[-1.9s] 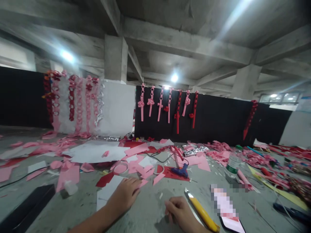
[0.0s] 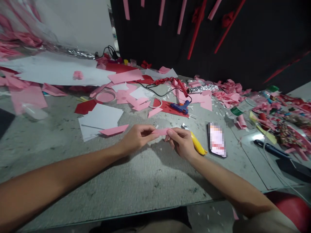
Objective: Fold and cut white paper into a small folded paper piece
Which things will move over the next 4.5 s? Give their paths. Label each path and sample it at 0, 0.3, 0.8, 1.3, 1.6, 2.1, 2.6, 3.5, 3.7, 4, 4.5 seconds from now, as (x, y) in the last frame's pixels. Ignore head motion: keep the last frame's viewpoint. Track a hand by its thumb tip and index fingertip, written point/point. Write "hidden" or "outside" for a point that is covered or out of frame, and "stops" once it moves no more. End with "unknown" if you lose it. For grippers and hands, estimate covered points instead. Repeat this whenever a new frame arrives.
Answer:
left hand: (159, 135)/(157, 139) (159, 134)/(157, 138) (158, 133)/(155, 141) (159, 135)/(156, 142) (160, 134)/(155, 142) (160, 134)/(155, 142) (160, 136)/(155, 143) (158, 130)/(152, 142) (158, 130)/(153, 142) (157, 129)/(153, 139) (156, 128)/(157, 129)
right hand: (168, 131)/(165, 136) (166, 132)/(163, 135) (165, 132)/(163, 137) (164, 133)/(162, 140) (163, 133)/(162, 139) (164, 133)/(162, 140) (164, 131)/(163, 142) (165, 132)/(164, 143) (166, 131)/(164, 143) (167, 130)/(165, 142) (169, 128)/(164, 133)

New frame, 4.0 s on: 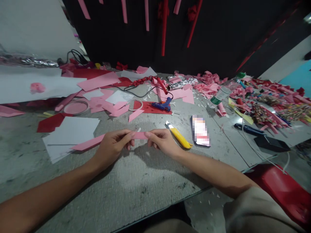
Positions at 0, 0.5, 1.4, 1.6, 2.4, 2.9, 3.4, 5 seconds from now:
narrow pink paper strip: (139, 135) (140, 131) (141, 144) (141, 133) (143, 130) stops
folded pink paper piece: (89, 143) (89, 143) (89, 143) (89, 143) (97, 142) (117, 109) (118, 109) (115, 110)
left hand: (135, 134)/(134, 144) (135, 133)/(136, 133) (148, 166)/(143, 166) (148, 159)/(148, 149) (99, 142)/(96, 147) (119, 106)/(115, 99) (117, 103)/(113, 99) (144, 135)/(150, 130)
right hand: (144, 133)/(147, 145) (148, 131)/(145, 136) (141, 139)/(143, 148) (148, 133)/(147, 136) (148, 134)/(146, 137) (147, 134)/(144, 139) (146, 136)/(143, 139) (146, 138)/(143, 142)

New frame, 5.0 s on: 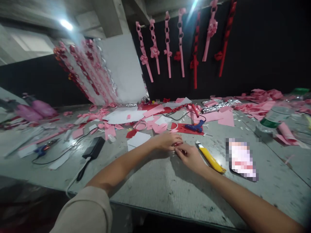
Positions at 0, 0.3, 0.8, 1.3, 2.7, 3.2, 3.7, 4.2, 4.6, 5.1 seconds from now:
narrow pink paper strip: (177, 144) (176, 145) (164, 127) hidden hidden hidden hidden hidden hidden hidden
small white paper piece: (139, 140) (139, 140) (139, 140) (139, 140) (139, 141) (174, 140) (170, 153) stops
left hand: (177, 149)/(182, 145) (177, 148)/(180, 146) (169, 126)/(169, 122) (145, 149)/(146, 142) (139, 135)/(140, 135) (170, 141)/(171, 140) (168, 142)/(171, 140) (170, 145)/(171, 150) stops

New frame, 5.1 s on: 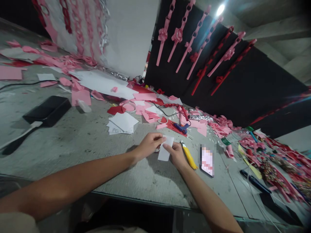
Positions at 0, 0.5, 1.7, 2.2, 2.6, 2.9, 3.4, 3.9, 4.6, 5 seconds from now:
small white paper piece: (166, 148) (164, 150) (164, 154) (163, 151) (163, 149) (163, 147) (161, 146) (161, 144) (160, 141) (160, 139)
left hand: (168, 138)/(164, 145) (167, 137)/(163, 144) (166, 140)/(161, 147) (164, 137)/(162, 144) (164, 136)/(160, 143) (164, 135)/(158, 142) (163, 134)/(159, 141) (163, 133)/(161, 139) (161, 130)/(159, 136) (159, 128)/(157, 135)
right hand: (163, 145)/(161, 148) (164, 144)/(161, 149) (170, 140)/(169, 151) (168, 141)/(163, 151) (166, 142)/(162, 151) (164, 142)/(162, 152) (162, 143)/(163, 154) (161, 144)/(158, 154) stops

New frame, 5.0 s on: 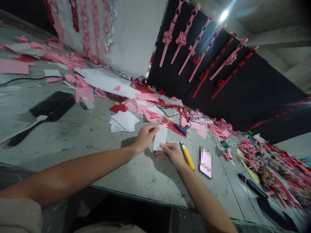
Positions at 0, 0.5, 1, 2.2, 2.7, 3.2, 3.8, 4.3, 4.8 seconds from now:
small white paper piece: (160, 138) (161, 139) (162, 140) (165, 144) (166, 149) (166, 152) (165, 149) (164, 148) (164, 146)
left hand: (160, 128)/(158, 134) (161, 128)/(157, 134) (162, 129)/(159, 135) (165, 134)/(162, 139) (167, 140)/(161, 147) (167, 141)/(161, 147) (166, 138)/(162, 145) (168, 140)/(162, 145) (167, 137)/(161, 142)
right hand: (160, 144)/(157, 152) (161, 144)/(160, 154) (162, 144)/(158, 153) (169, 140)/(167, 145) (170, 140)/(168, 140) (167, 142)/(166, 146) (167, 141)/(166, 146) (167, 141)/(167, 147) (168, 139)/(169, 148)

